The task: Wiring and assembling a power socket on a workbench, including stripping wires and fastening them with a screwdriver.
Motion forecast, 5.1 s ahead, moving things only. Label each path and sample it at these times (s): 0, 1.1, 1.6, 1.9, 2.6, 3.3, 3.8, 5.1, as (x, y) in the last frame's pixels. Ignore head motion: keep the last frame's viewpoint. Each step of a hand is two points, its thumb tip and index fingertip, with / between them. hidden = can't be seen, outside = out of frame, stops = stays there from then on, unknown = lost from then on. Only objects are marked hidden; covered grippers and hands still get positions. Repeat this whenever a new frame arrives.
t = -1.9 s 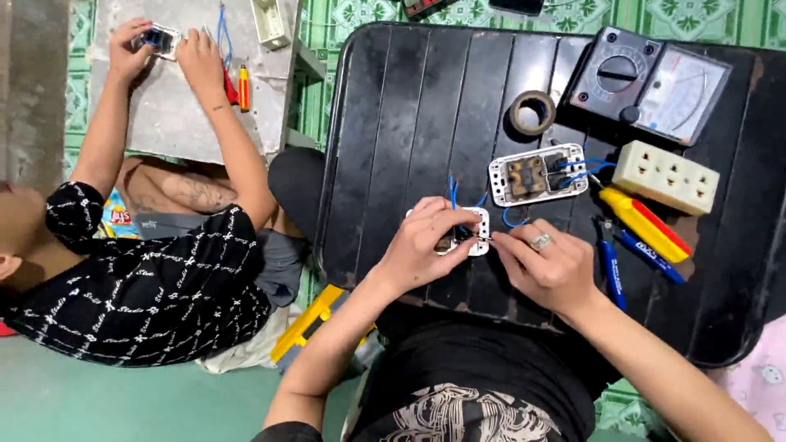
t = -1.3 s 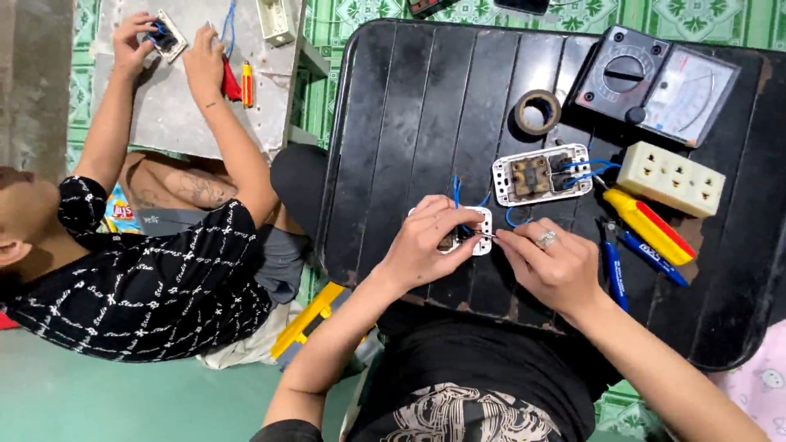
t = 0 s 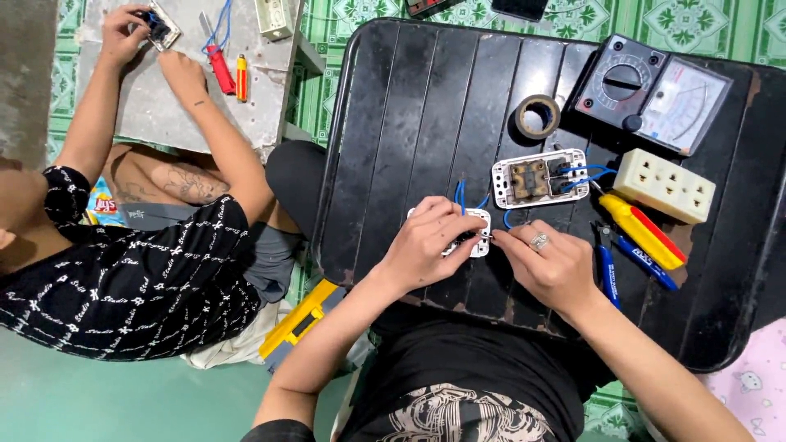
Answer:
small green-handled screwdriver: (501, 239) hidden hidden hidden (518, 243) (520, 228) hidden (520, 251)
right hand: (499, 230)/(498, 237) (494, 231)/(492, 236) (500, 237)/(498, 240) (512, 245)/(497, 239) (502, 253)/(509, 241) (512, 230)/(501, 202) (519, 232)/(504, 222) (505, 252)/(499, 246)

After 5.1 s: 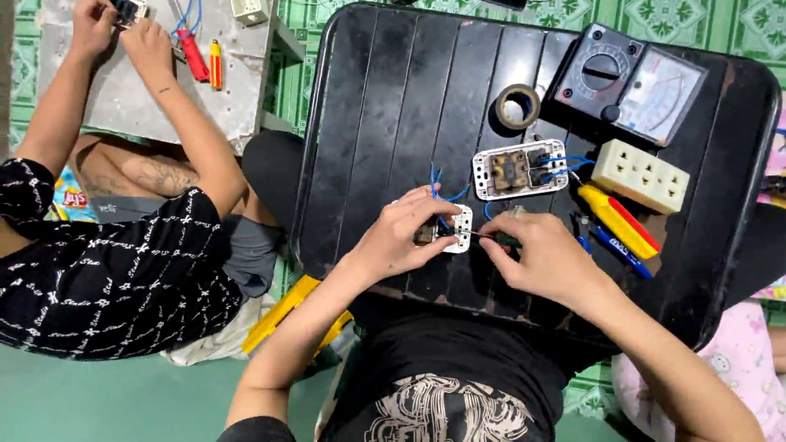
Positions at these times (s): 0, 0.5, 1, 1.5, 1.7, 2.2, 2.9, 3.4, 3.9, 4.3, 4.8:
white socket plate with one blue wire: (437, 228) (434, 229) (429, 231) (430, 231) (430, 232) (428, 232) (429, 230) (429, 229) (424, 234) (428, 228) (422, 254)
small green-handled screwdriver: (497, 239) (498, 243) (501, 250) (496, 248) (496, 250) (480, 248) (491, 247) (476, 241) (494, 234) (482, 235) (489, 234)
left hand: (455, 234)/(462, 212) (454, 239)/(462, 212) (453, 234)/(461, 214) (455, 235)/(463, 215) (455, 236)/(461, 213) (456, 240)/(462, 213) (454, 235)/(466, 209) (457, 231)/(468, 204) (458, 224)/(463, 220) (468, 213)/(470, 211) (462, 250)/(480, 237)

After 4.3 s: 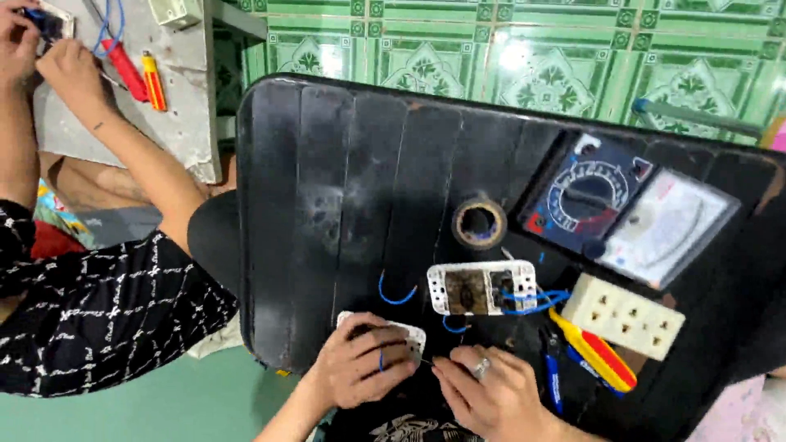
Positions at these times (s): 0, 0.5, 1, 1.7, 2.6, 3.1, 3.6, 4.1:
white socket plate with two blue wires: (481, 289) (481, 289) (481, 289) (481, 289) (482, 296) (481, 281) (483, 299) (477, 308)
cream three-gang outlet box: (624, 317) (624, 317) (624, 317) (650, 305) (644, 343) (624, 320) stops
small green-handled screwdriver: (435, 365) (443, 363) hidden hidden (740, 375) (684, 348) (555, 348) (511, 320)
left hand: (408, 373)/(413, 366) (413, 376)/(430, 373) (409, 369)/(417, 368) (387, 380)/(368, 343) outside (491, 374)/(505, 375) outside (420, 321)/(418, 312)
right hand: (434, 369)/(435, 363) (446, 363)/(443, 359) (565, 363)/(569, 402) (669, 337)/(680, 303) (655, 363)/(698, 335) (611, 347)/(666, 322) (536, 338)/(554, 322) (522, 314)/(524, 310)

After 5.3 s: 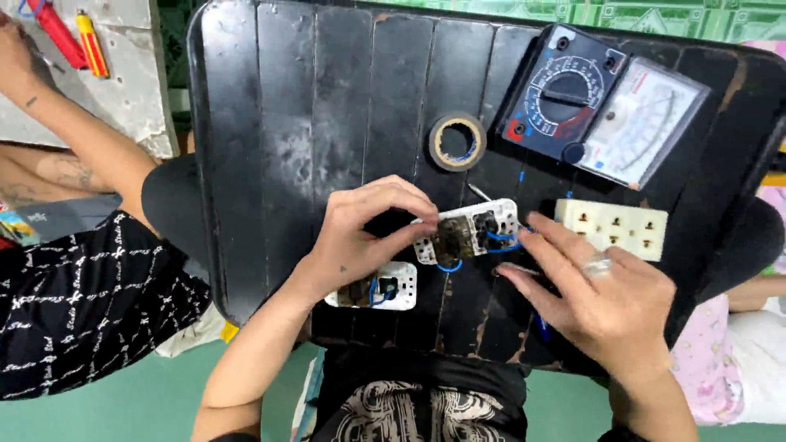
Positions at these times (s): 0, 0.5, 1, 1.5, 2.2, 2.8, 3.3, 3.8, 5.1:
small green-handled screwdriver: (526, 270) hidden hidden hidden hidden hidden hidden hidden (627, 295)
left hand: (437, 225)/(433, 218) (432, 209)/(435, 212) (367, 165)/(353, 158) (395, 205)/(381, 185) (416, 222)/(400, 185) (397, 222)/(411, 216) (387, 203)/(394, 195) (397, 207)/(407, 196) (465, 199)/(471, 200)
right hand: (498, 261)/(528, 231) outside unknown

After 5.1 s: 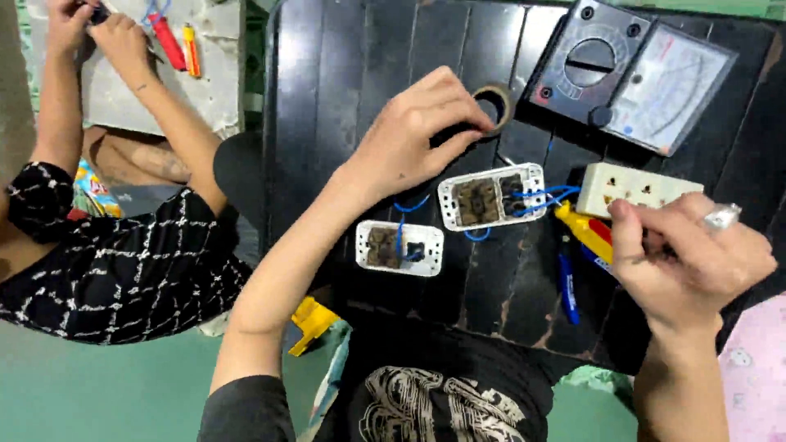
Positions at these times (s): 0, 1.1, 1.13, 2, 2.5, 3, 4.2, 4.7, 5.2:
white socket plate with one blue wire: (399, 248) (402, 236) (402, 235) (422, 245) (422, 253) (430, 253) (433, 286) (436, 290) (375, 253)
small green-handled screwdriver: (651, 239) (648, 204) (646, 202) (610, 212) (570, 236) (546, 231) (520, 293) (518, 284) hidden
left hand: (482, 128)/(488, 126) (395, 248)/(406, 220) (406, 256)/(412, 223) (434, 264)/(434, 257) (447, 276)/(432, 264) (451, 278)/(439, 276) (441, 332)/(430, 305) (465, 347)/(433, 292) (415, 293)/(386, 247)
right hand: (627, 188)/(628, 220) (653, 224)/(639, 204) (651, 221)/(637, 200) (634, 223)/(621, 197) (588, 232)/(569, 222) (563, 233)/(546, 228) (473, 298)/(482, 309) (471, 289)/(477, 294) (560, 278)/(636, 241)

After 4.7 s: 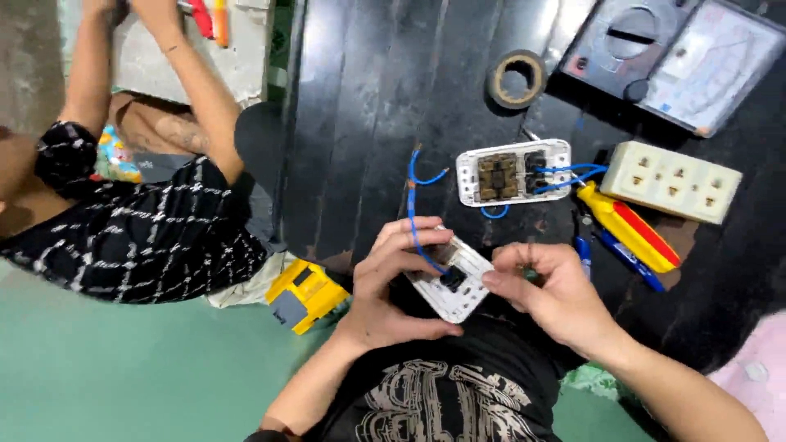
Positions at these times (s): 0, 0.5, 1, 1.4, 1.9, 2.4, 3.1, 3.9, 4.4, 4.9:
white socket plate with one blue wire: (446, 274) (391, 231) (395, 226) (410, 232) (423, 233) (425, 233) (433, 225) (456, 231) (447, 228) (412, 227)
white socket plate with two blue wires: (513, 172) (513, 172) (513, 172) (513, 172) (522, 168) (522, 155) (516, 145) stops
cream three-gang outlet box: (672, 182) (672, 182) (672, 182) (672, 182) (732, 207) (728, 196) (671, 191) (654, 197) stops
small green-handled screwdriver: (531, 274) hidden hidden hidden hidden hidden hidden hidden hidden (733, 172)
yellow and red screwdriver: (626, 226) (626, 226) (592, 256) (563, 280) (511, 279) stops
blue-handled wire cutters: (602, 248) (602, 248) (615, 265) (588, 281) stops
left hand: (472, 329)/(444, 272) (425, 274)/(399, 227) (424, 270)/(403, 221) (438, 269)/(423, 230) (445, 266)/(438, 237) (447, 262)/(441, 234) (465, 264)/(448, 227) (468, 260)/(462, 217) (445, 255)/(449, 208) (401, 231)/(404, 211)
right hand: (481, 276)/(487, 281) (574, 272)/(657, 238) (580, 283)/(615, 267) (578, 303)/(639, 270) (718, 225)/(740, 175) (737, 206)/(749, 150) (656, 221)/(716, 175) (778, 211)/(760, 171) (742, 216)/(740, 181) (754, 199)/(766, 162)

